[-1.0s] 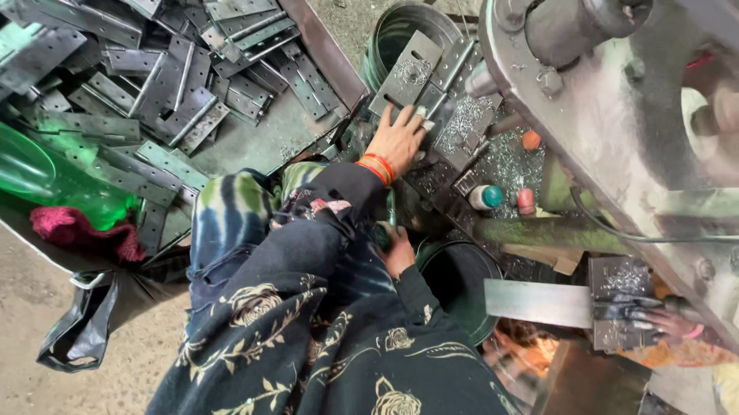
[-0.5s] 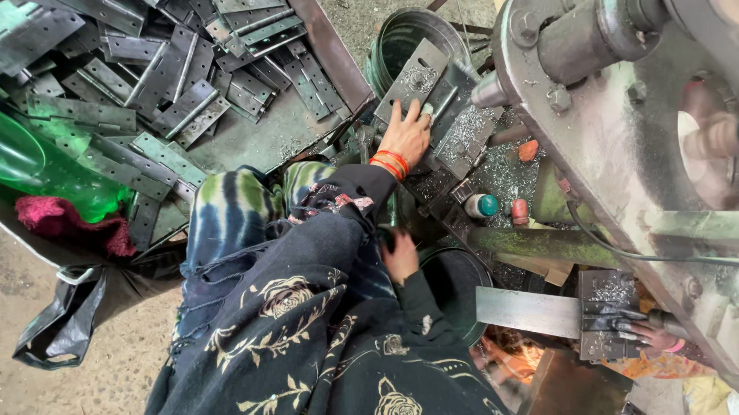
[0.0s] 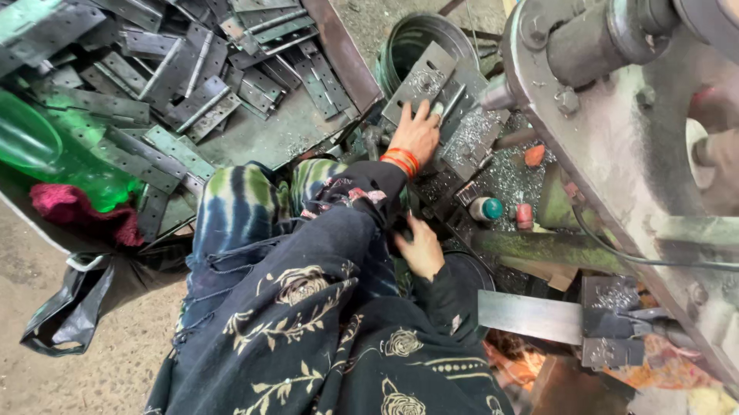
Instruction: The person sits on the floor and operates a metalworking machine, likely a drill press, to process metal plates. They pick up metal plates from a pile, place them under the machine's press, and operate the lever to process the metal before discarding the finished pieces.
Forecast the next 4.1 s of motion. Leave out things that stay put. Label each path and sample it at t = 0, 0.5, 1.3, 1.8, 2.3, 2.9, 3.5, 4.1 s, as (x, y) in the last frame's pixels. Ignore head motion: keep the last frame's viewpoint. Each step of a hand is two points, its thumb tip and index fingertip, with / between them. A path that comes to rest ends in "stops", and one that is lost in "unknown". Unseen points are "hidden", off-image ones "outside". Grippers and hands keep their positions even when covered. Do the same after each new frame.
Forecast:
steel hinge: (451, 106) (456, 102) (460, 94) (463, 89) (445, 118) (439, 140) (455, 166) (431, 128)
left hand: (432, 138)/(431, 131) (433, 139)/(432, 133) (436, 129)/(432, 117) (440, 122)/(440, 107) (420, 157)/(413, 152) (418, 166)/(416, 157) (431, 143)/(431, 132) (410, 169)/(413, 147)
right hand: (395, 240)/(405, 219) (379, 242)/(386, 224) (389, 241)/(396, 219) (375, 249)/(383, 232) (393, 239)/(399, 219) (390, 240)/(405, 211) (456, 186)/(465, 180) (415, 194)/(428, 165)

